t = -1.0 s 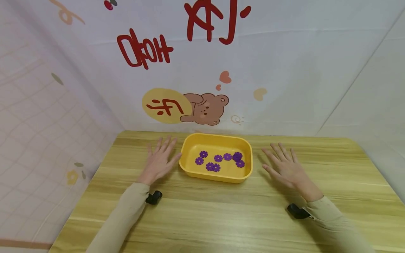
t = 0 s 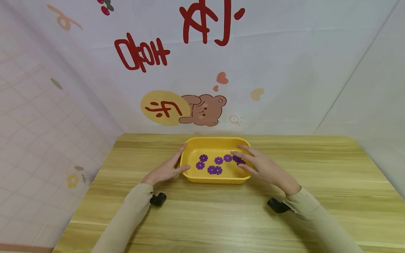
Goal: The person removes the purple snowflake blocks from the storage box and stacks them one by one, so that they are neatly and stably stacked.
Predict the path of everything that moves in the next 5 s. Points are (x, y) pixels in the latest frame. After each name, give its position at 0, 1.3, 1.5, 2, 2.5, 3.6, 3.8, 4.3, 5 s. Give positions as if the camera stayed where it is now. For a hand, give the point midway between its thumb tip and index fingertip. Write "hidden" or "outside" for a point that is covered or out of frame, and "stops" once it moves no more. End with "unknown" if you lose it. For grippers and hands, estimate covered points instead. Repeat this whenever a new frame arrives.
right hand: (236, 161) (211, 172) (210, 170) (209, 167) (209, 166) (208, 168) (208, 169) (208, 171) (208, 166)

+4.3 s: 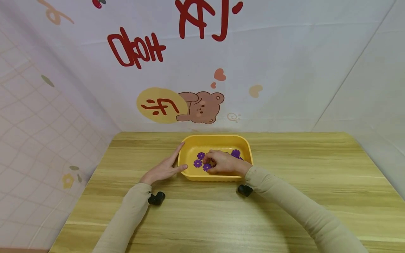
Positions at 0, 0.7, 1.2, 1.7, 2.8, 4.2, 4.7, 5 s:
purple snowflake block: (207, 167) (205, 163) (210, 160) (221, 158) (250, 161) (269, 155) (275, 156) (275, 158)
right hand: (206, 170) (206, 165) (209, 163) (221, 160) (250, 164) (269, 157) (276, 158) (276, 158)

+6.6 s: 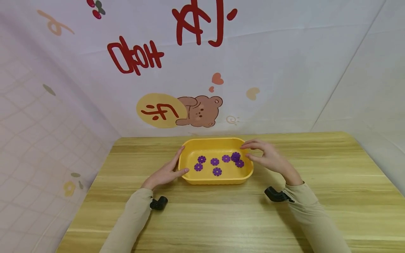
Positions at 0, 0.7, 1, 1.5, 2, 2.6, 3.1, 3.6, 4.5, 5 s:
right hand: (245, 153) (221, 165) (217, 166) (216, 172) (215, 175) (215, 175) (214, 175) (215, 175) (214, 172) (212, 166)

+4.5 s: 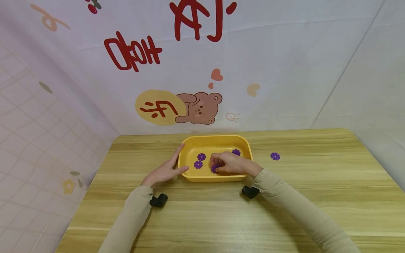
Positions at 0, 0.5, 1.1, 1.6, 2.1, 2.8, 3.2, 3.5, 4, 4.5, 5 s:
purple snowflake block: (215, 168) (214, 163) (218, 157) (229, 152) (245, 150) (263, 150) (272, 150) (276, 151) (276, 154) stops
right hand: (214, 170) (212, 164) (218, 159) (229, 156) (245, 152) (262, 153) (272, 152) (275, 152) stops

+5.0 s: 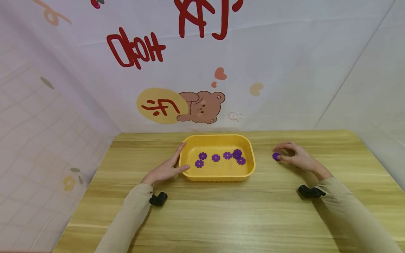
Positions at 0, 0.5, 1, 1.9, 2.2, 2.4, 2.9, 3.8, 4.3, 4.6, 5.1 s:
right hand: (278, 154) (261, 150) (249, 150) (211, 158) (202, 160) (199, 162) (199, 163) (199, 165) (199, 165) (199, 164) (199, 160)

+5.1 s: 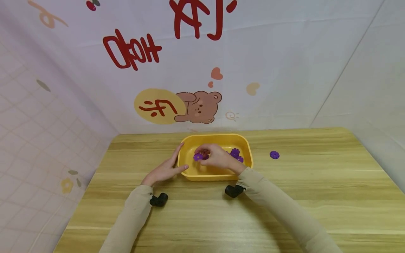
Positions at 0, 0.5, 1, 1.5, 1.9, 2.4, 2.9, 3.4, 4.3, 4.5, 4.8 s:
purple snowflake block: (198, 157) (204, 151) (214, 148) (227, 144) (240, 147) (253, 146) (263, 146) (273, 149) (275, 153) stops
right hand: (197, 160) (203, 154) (214, 150) (226, 146) (239, 148) (252, 147) (263, 148) (273, 149) (275, 154) stops

